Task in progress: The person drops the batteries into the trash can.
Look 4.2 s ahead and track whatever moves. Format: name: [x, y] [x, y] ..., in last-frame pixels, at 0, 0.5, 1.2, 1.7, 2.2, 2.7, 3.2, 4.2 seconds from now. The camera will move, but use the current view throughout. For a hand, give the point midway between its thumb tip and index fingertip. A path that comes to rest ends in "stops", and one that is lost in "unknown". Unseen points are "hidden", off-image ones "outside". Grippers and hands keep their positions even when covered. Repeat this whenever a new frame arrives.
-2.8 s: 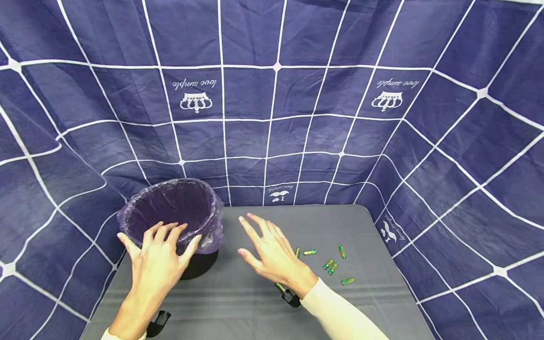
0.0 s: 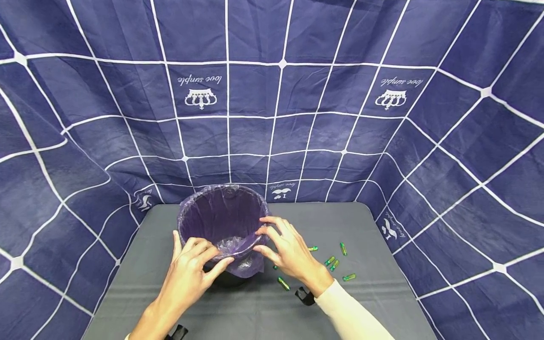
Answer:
left hand: [221, 264] [214, 261] [210, 262] [207, 262] [209, 262] [213, 247] [208, 245] [202, 239]
right hand: [252, 245] [252, 243] [270, 237] [275, 260] [278, 285] [276, 291] [276, 292] [279, 285]

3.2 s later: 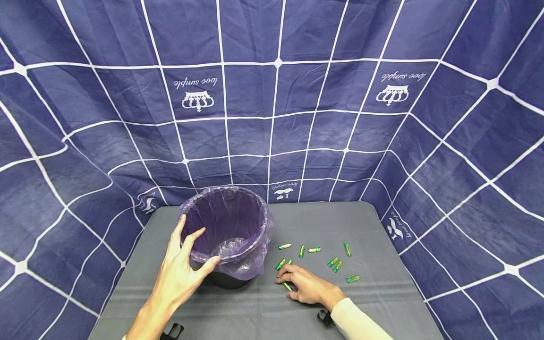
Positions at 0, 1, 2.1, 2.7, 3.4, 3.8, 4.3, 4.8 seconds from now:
green and yellow battery: [287, 286] [286, 280] [269, 213] [243, 200] [234, 253] stops
left hand: [206, 247] [200, 241] [191, 224] [196, 211] stops
right hand: [278, 294] [280, 287] [263, 215] [235, 204] [236, 205] [251, 205] [273, 218] [280, 251]

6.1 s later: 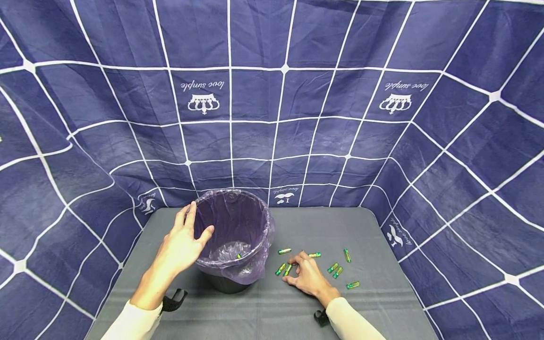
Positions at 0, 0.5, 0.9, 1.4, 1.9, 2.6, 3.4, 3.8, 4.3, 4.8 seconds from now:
green and yellow battery: [288, 269] [288, 269] [289, 265] [290, 247] [285, 234] [269, 206] [240, 194] [237, 213] [244, 251] [244, 251]
right hand: [283, 276] [284, 275] [286, 270] [287, 252] [281, 238] [264, 209] [232, 197] [230, 199] [249, 202] [274, 213]

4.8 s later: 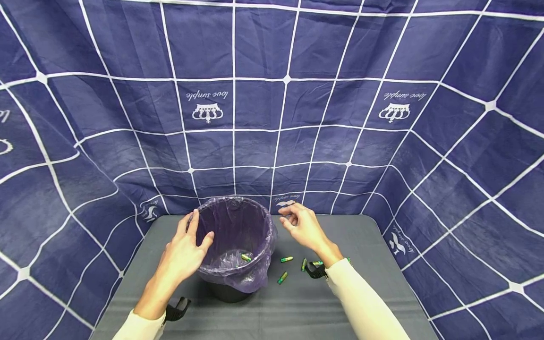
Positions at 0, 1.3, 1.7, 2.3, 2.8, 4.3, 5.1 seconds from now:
green and yellow battery: [286, 259] [286, 259] [286, 262] [285, 262] [288, 249] [264, 199] [234, 198]
right hand: [276, 219] [282, 263] [283, 265] [283, 265] [287, 253] [260, 201] [228, 199]

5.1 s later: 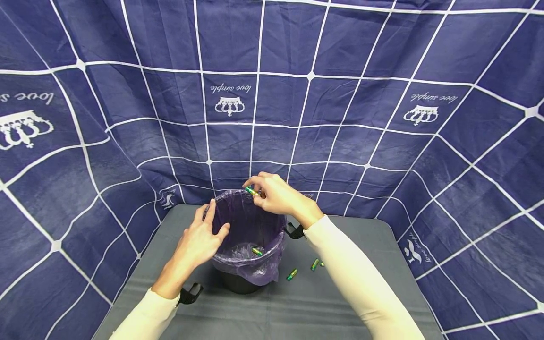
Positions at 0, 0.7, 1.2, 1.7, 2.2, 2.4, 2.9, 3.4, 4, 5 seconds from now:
green and yellow battery: [252, 192] [260, 249] hidden hidden hidden hidden hidden hidden hidden hidden
right hand: [246, 193] [248, 194] [263, 192] [277, 198] [287, 209] [289, 216] [293, 235] [290, 261] [286, 280] [288, 285]

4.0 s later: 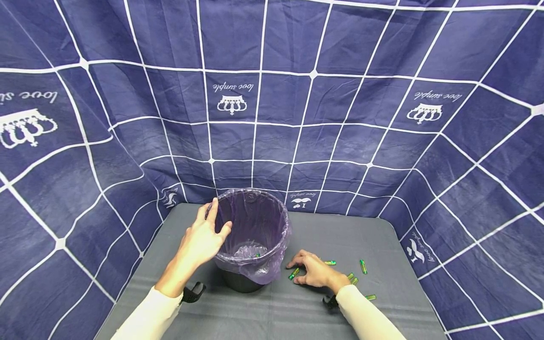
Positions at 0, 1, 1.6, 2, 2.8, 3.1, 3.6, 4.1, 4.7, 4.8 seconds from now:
green and yellow battery: [294, 274] [295, 277] [296, 276] [298, 261] [302, 228] [300, 213] [280, 197] [254, 196] [239, 202] [243, 228]
right hand: [288, 279] [290, 284] [291, 281] [294, 267] [297, 232] [296, 217] [276, 200] [249, 198] [233, 200] [235, 204]

